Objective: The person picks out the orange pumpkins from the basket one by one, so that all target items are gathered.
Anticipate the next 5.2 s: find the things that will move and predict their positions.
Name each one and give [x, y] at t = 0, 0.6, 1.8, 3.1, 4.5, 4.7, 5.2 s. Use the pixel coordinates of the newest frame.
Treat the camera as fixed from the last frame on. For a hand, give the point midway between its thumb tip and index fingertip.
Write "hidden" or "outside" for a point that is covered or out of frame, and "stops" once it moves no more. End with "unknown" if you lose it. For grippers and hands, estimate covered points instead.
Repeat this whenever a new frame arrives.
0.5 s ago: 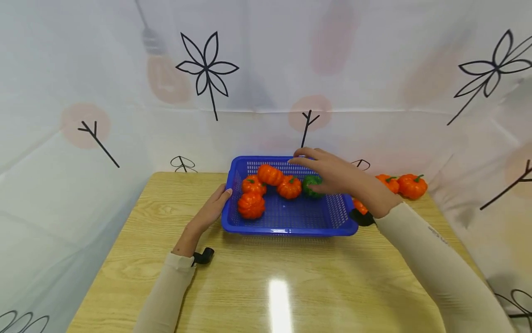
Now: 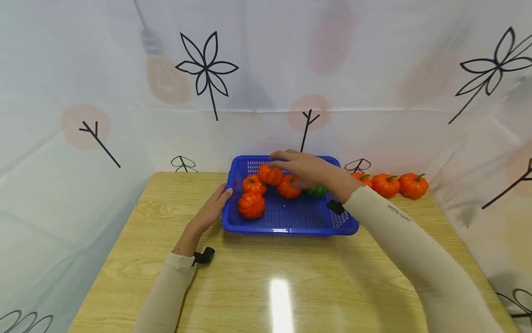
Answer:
orange toy pumpkin: [270, 175] [270, 175] [276, 173] [304, 174] [357, 190] [364, 194] [379, 197]
right hand: [286, 176] [276, 180] [280, 177] [310, 174] [369, 192] [376, 195] [392, 199]

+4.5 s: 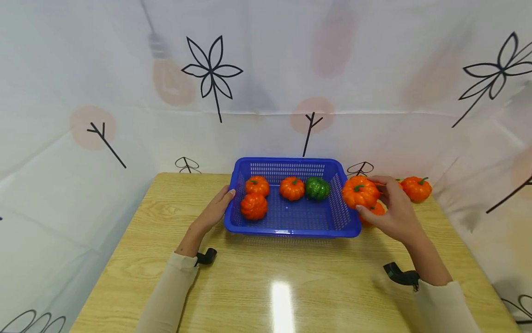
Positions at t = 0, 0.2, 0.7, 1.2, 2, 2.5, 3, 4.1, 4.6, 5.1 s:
orange toy pumpkin: [360, 192] [366, 196] [381, 200] [395, 204] [402, 208] [400, 212] stops
right hand: [371, 194] [378, 197] [395, 202] [411, 206] [417, 209] [414, 213] [413, 212] [386, 188] [353, 172] [317, 170]

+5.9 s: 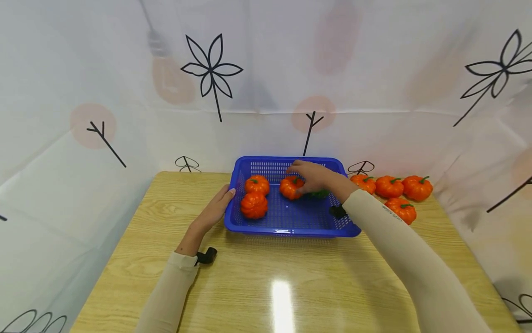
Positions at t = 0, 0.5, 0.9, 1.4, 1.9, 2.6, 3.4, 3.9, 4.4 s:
orange toy pumpkin: [292, 188] [291, 187] [293, 184] [305, 180] [331, 179] [376, 184] [422, 195] [432, 205] [430, 212]
right hand: [297, 184] [295, 189] [298, 185] [311, 180] [336, 179] [382, 183] [428, 195] [440, 204] [440, 213]

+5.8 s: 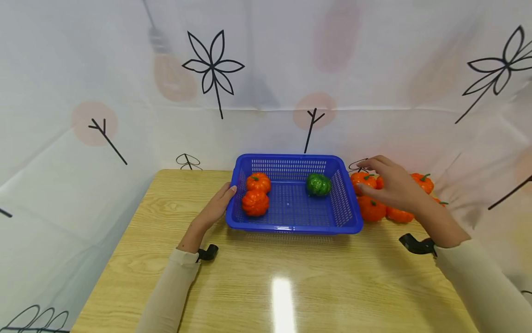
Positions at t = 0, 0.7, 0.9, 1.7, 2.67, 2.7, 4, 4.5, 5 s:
orange toy pumpkin: [255, 203] [255, 203] [255, 203] [255, 203] [257, 209] [257, 209] [292, 198] [315, 204] [349, 214]
right hand: [366, 178] [311, 180] [299, 180] [269, 191] [259, 202] [259, 202] [298, 199] [321, 205] [353, 216]

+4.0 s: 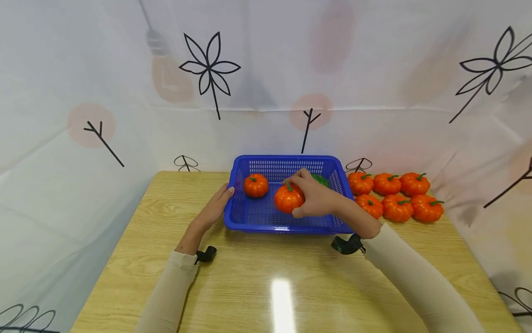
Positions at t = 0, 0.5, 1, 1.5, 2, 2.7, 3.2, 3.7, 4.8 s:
orange toy pumpkin: [289, 198] [312, 203] [345, 212] [373, 224] [381, 232] [375, 238] stops
right hand: [295, 199] [318, 204] [350, 214] [378, 226] [388, 234] [381, 240] [382, 239] [362, 201] [280, 173]

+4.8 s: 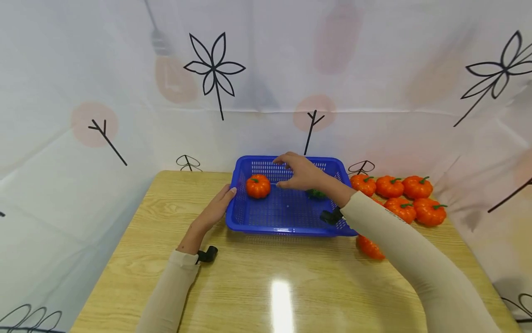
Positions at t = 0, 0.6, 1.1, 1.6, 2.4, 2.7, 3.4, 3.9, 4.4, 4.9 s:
orange toy pumpkin: [258, 187] [258, 187] [256, 188] [261, 185] [285, 178] [302, 182] [342, 199] [371, 212] [398, 222] [413, 234]
right hand: [282, 174] [265, 179] [261, 186] [266, 185] [290, 178] [307, 182] [349, 199] [379, 211] [405, 221] [421, 232]

